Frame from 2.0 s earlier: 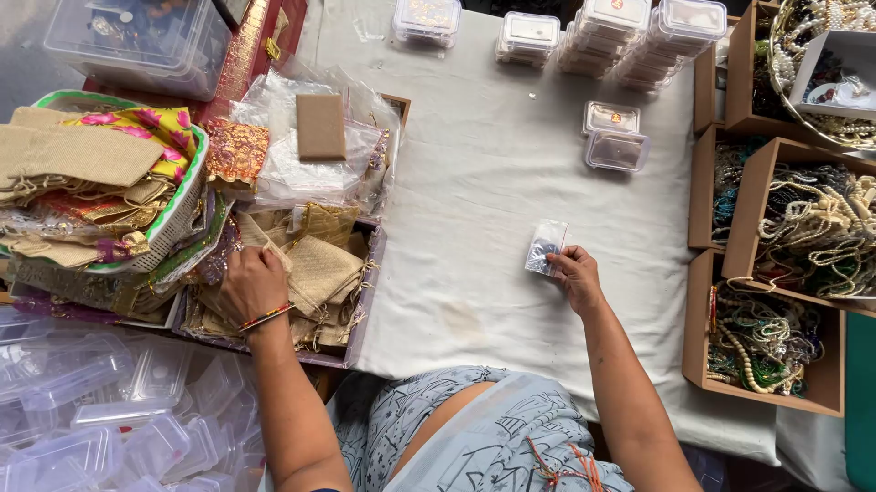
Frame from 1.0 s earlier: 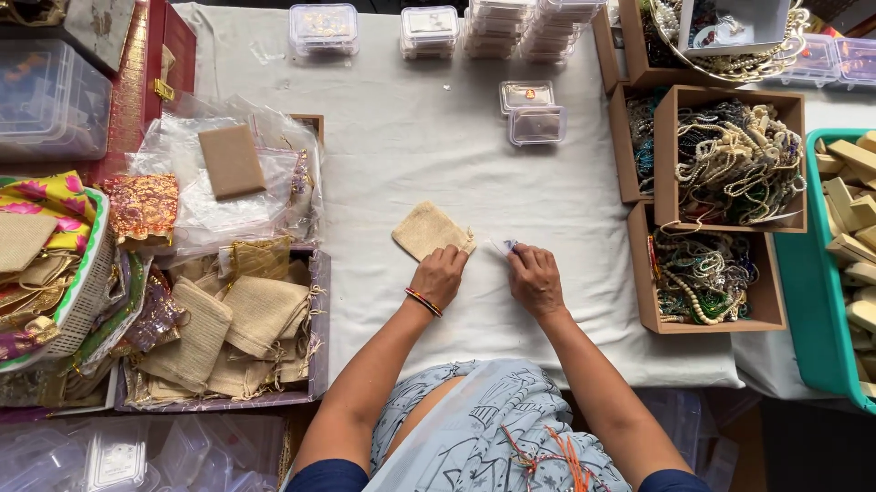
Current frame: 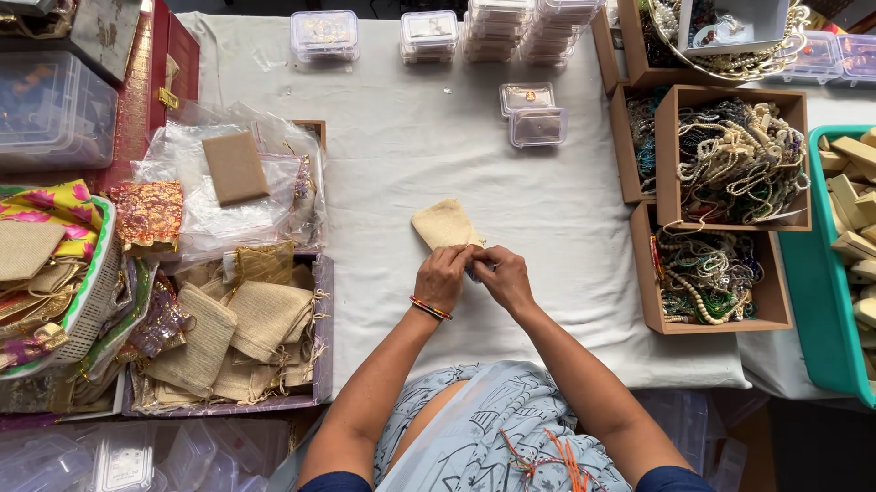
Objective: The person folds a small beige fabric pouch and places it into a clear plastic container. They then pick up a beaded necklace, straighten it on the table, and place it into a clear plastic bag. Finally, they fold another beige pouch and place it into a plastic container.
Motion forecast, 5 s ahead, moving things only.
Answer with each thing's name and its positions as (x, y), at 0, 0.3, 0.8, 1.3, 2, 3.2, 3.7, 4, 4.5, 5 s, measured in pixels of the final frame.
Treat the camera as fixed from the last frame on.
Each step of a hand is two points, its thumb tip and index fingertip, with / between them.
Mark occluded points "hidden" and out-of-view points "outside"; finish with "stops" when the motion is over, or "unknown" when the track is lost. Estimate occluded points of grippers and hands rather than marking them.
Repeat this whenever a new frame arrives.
small clear plastic jewelry packet: (494, 254) (492, 255) (462, 258) hidden hidden hidden hidden hidden hidden hidden
beige fabric pouch: (446, 227) (457, 221) (446, 225) (446, 231) (444, 237) (444, 228) (454, 259) (462, 243) (463, 249) (462, 234)
left hand: (461, 262)/(472, 246) (469, 262)/(484, 248) (445, 258)/(425, 244) (446, 269)/(432, 249) (423, 271)/(422, 266) (447, 263)/(447, 261) (457, 234)/(447, 215) (458, 236)/(452, 216) (455, 236)/(453, 230) (453, 258)/(457, 254)
right hand: (476, 262)/(476, 255) (482, 253)/(499, 251) (468, 259)/(479, 253) (483, 248)/(475, 226) (442, 287)/(430, 267) (460, 274)/(451, 252) (464, 237)/(460, 226) (472, 244)/(473, 235) (474, 236)/(474, 229) (465, 279)/(464, 269)

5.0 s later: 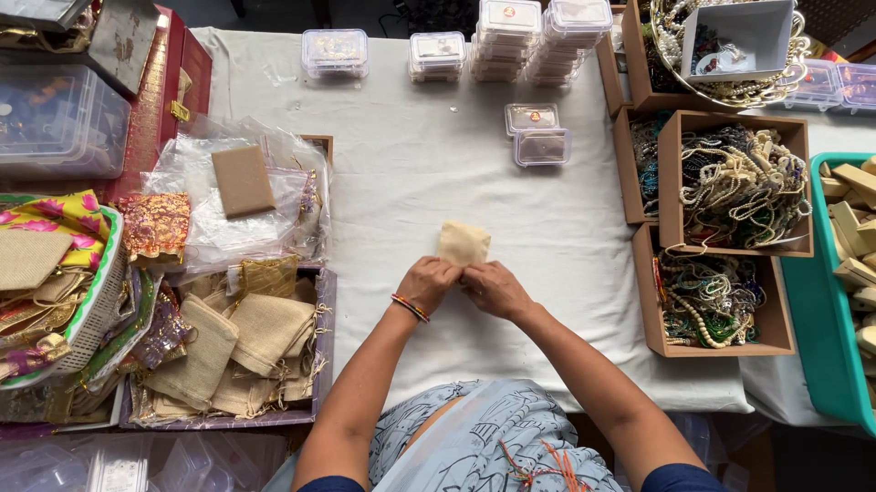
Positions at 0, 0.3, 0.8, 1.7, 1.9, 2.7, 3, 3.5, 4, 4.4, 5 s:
beige fabric pouch: (463, 246) (457, 247) (457, 247) (465, 223) (460, 260) (462, 264) (463, 264) (464, 265) (467, 278) (460, 271) (448, 265)
left hand: (452, 270)/(457, 266) (449, 291)/(450, 289) (444, 285)/(453, 274) (448, 250)/(459, 243) (440, 284)/(451, 276) (453, 255)/(447, 243) (448, 258)/(442, 240) (451, 272)/(456, 260) (460, 277)/(463, 269) (450, 265)/(452, 254) (455, 270)/(436, 271)
right hand: (464, 291)/(463, 281) (448, 281)/(437, 263) (457, 301)/(453, 268) (485, 252)/(478, 250) (479, 284)/(476, 274) (474, 256)/(475, 248) (469, 260)/(476, 250) (478, 258)/(477, 250) (481, 252)/(478, 240) (451, 294)/(462, 259) (494, 250)/(492, 252)

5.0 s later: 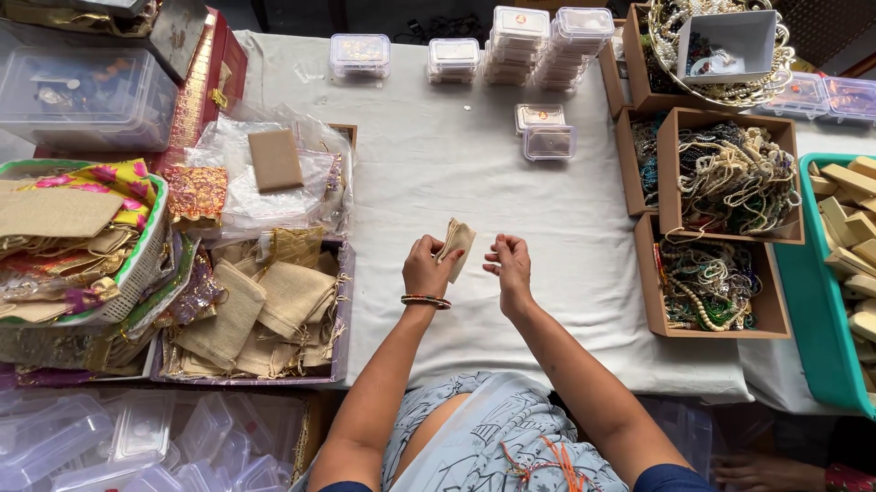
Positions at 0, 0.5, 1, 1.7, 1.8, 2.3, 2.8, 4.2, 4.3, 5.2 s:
beige fabric pouch: (457, 247) (480, 244) (507, 250) (508, 248) (508, 251) (519, 258) (508, 243) (469, 271) (470, 270) hidden
clear plastic container: hidden hidden hidden (120, 426) (120, 430) (464, 268) (457, 246) (469, 265) (472, 263) (467, 271)
left hand: (464, 252)/(446, 253) (440, 296)/(433, 296) (174, 407)/(118, 430) (136, 443)/(116, 437) (129, 431)/(106, 423) (434, 277)/(462, 266) (451, 260)/(426, 244) (459, 294)/(456, 281) (456, 292)/(461, 278) (456, 294)/(446, 283)
right hand: (501, 235)/(498, 239) (490, 245)/(486, 240) (520, 248)/(513, 247) (518, 250)/(510, 249) (517, 250)/(510, 249) (530, 255)/(547, 242) (519, 250)/(515, 218) (479, 292)/(471, 282) (482, 287)/(480, 282) (485, 293)/(487, 273)

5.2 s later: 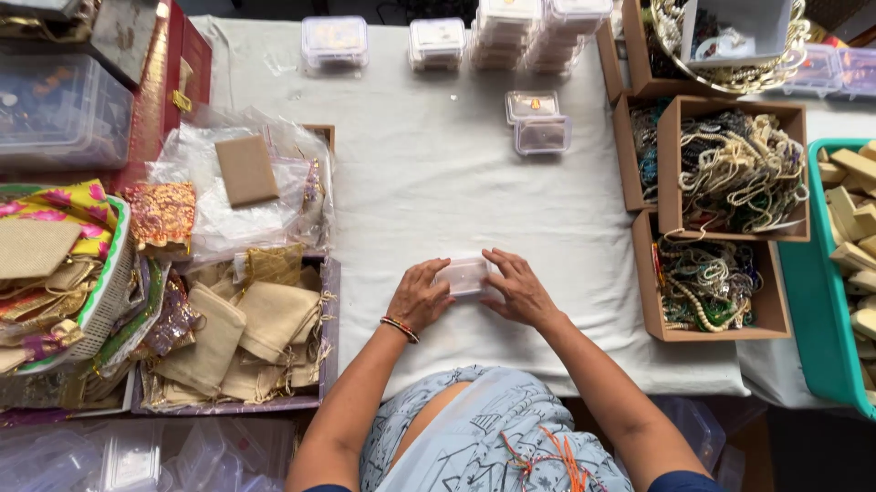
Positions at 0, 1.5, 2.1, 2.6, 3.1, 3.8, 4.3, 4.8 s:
clear plastic container: (464, 276) (440, 33) (436, 13) stops
cream beaded necklace: hidden hidden hidden hidden hidden (687, 258) (614, 229) (506, 251)
left hand: (453, 297)/(442, 287) (447, 299)/(434, 277) (438, 263)/(431, 241) (433, 254)/(432, 241) (438, 251)/(435, 240) (444, 262)/(440, 241) (565, 267)/(561, 217) (465, 237)/(463, 238)
right hand: (483, 297)/(485, 277) (459, 52)/(435, 10) (590, 240)/(590, 233) (671, 280)/(665, 272) (703, 290)/(703, 280) (690, 266)/(696, 265) (626, 228)/(623, 224) (551, 237)/(549, 229)

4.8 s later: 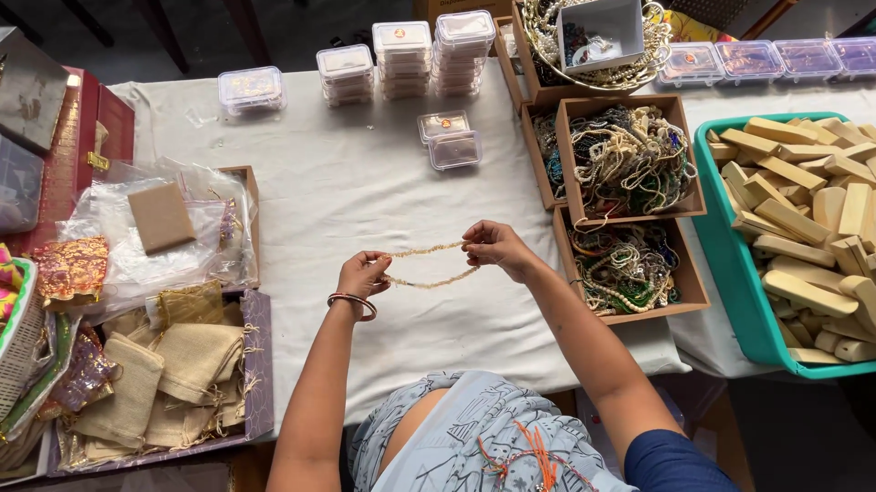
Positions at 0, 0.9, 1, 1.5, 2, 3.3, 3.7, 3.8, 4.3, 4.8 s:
cream beaded necklace: (430, 267) (413, 255) (402, 257) (407, 255) (397, 261) (399, 253) (413, 258) (404, 261) (432, 268) (410, 266)
left hand: (390, 258)/(389, 259) (403, 289)/(392, 257) (402, 289)/(390, 264) (392, 284)/(374, 259) (398, 291)/(385, 280) (395, 289)/(379, 256) (392, 286)/(376, 264) (394, 289)/(379, 262) (383, 283)/(372, 279) (380, 286)/(382, 273)
right hand: (468, 247)/(466, 240) (444, 247)/(457, 216) (418, 272)/(420, 237) (435, 266)/(440, 248) (401, 270)/(401, 245) (399, 286)/(398, 250) (441, 256)/(447, 257) (412, 269)/(418, 263) (442, 283)/(459, 286) (389, 301)/(380, 283)

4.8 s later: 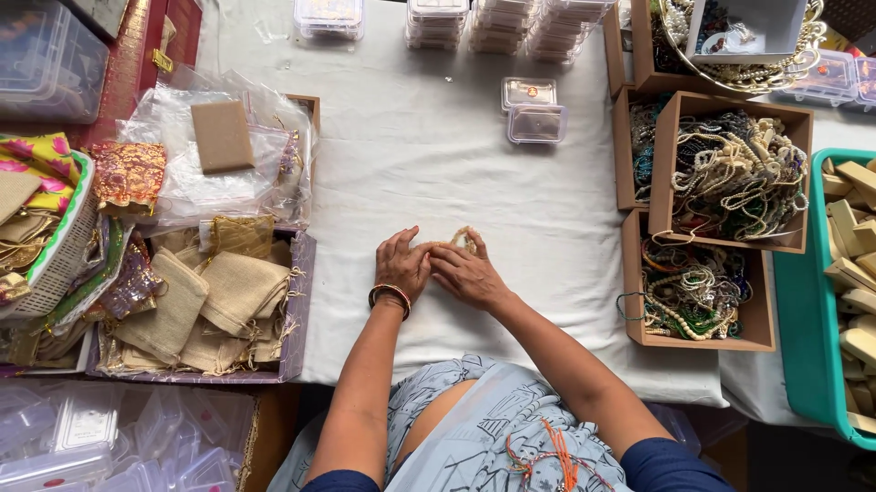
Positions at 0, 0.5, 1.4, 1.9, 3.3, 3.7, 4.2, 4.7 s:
cream beaded necklace: (463, 243) (465, 237) (467, 231) (462, 236) (462, 232) (459, 229) (472, 220) (472, 225)
left hand: (427, 257)/(431, 245) (421, 251)/(420, 241) (420, 259)/(424, 245) (433, 261)/(436, 237) (423, 254)/(423, 228) (434, 260)/(432, 244) (416, 254)/(431, 232) (430, 251)/(426, 244)
right hand: (434, 275)/(428, 255) (440, 268)/(448, 227) (500, 238)/(503, 218) (455, 273)/(457, 245) (465, 267)/(468, 233) (447, 264)/(449, 222) (454, 255)/(465, 217) (488, 236)/(488, 231)

